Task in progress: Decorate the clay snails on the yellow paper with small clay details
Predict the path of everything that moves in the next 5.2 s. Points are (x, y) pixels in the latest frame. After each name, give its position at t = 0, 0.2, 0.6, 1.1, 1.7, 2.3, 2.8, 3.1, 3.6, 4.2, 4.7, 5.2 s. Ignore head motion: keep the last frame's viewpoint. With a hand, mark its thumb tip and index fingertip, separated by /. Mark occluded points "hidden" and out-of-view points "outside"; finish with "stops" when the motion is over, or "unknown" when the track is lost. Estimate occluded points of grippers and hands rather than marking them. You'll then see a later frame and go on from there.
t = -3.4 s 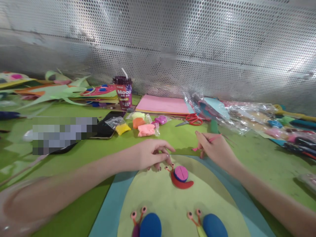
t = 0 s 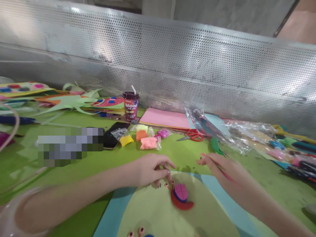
pink clay sculpting tool: hidden (219, 168) (215, 164) (211, 159) (207, 155) (206, 157) stops
left hand: (170, 171)/(174, 170) (170, 171)/(174, 170) (170, 171)/(174, 170) (171, 171)/(174, 171) (170, 172)/(174, 170) (170, 171)/(173, 171) (170, 172)/(173, 171) (171, 172)/(174, 171) (171, 171)/(174, 171) (170, 171)/(173, 171) (170, 172)/(173, 171) (172, 167)/(185, 166)

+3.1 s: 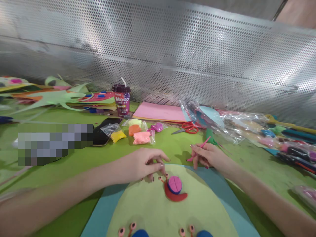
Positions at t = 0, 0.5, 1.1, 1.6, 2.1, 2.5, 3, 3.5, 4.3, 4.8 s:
pink clay sculpting tool: (199, 149) (199, 149) (200, 149) (199, 150) (200, 149) (202, 149) (202, 150) (201, 151) (201, 156) (201, 160)
left hand: (165, 165)/(168, 164) (165, 164)/(169, 164) (164, 164)/(168, 164) (165, 165)/(168, 164) (167, 160)/(180, 158) (172, 165)/(185, 163) (171, 166)/(184, 165) (171, 163)/(184, 164) (171, 152)/(180, 152) (172, 161)/(181, 164)
right hand: (189, 146)/(193, 157) (189, 145)/(193, 157) (190, 145)/(193, 157) (190, 145)/(194, 157) (190, 145)/(193, 157) (190, 145)/(194, 157) (190, 146)/(194, 158) (189, 147)/(194, 157) (191, 150)/(196, 164) (187, 154)/(196, 171)

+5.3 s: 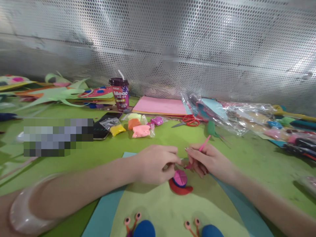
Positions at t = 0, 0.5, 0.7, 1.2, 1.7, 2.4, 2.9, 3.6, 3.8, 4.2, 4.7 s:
pink clay sculpting tool: (198, 152) (198, 152) (198, 152) (198, 153) (198, 153) (205, 153) (222, 177) (215, 193) (215, 193) (214, 193) (213, 191)
right hand: (185, 150)/(193, 164) (185, 150)/(192, 165) (184, 148)/(192, 164) (185, 150)/(192, 165) (186, 149)/(193, 164) (192, 154)/(199, 165) (211, 173)/(199, 169) (204, 185)/(191, 180) (205, 185)/(192, 180) (203, 185)/(192, 181) (206, 184)/(192, 181)

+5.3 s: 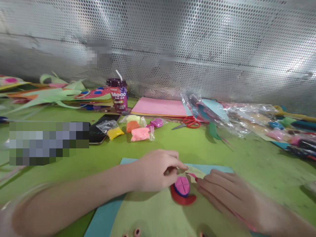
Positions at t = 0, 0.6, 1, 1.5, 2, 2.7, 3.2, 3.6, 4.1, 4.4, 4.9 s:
pink clay sculpting tool: (220, 201) (219, 191) (221, 193) (221, 194) (222, 196) (211, 167) (220, 192) (219, 189) (244, 185) (253, 216) hidden
left hand: (173, 171)/(187, 170) (173, 172)/(188, 171) (173, 172)/(188, 171) (172, 172)/(189, 173) (172, 172)/(189, 174) (175, 170)/(185, 172) (173, 169)/(182, 170) (172, 166)/(182, 167) stops
right hand: (213, 196)/(198, 188) (205, 183)/(193, 180) (207, 184)/(195, 181) (208, 188)/(196, 185) (209, 188)/(197, 186) (204, 163)/(205, 173) (206, 182)/(194, 185) (205, 179)/(194, 181) (216, 183)/(206, 197) unknown

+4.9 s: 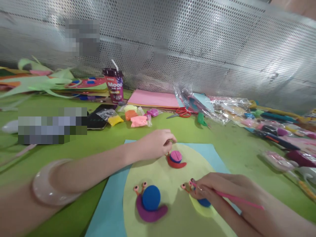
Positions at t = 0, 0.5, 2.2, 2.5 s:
pink clay sculpting tool: (226, 196) (225, 196) (150, 203) (151, 204)
left hand: (170, 143)/(176, 144) (170, 143)/(176, 143) (170, 144)/(170, 149) (171, 145)/(171, 147)
right hand: (206, 181)/(203, 201) (207, 187)/(199, 202) (134, 195)/(140, 221) (135, 198)/(139, 221)

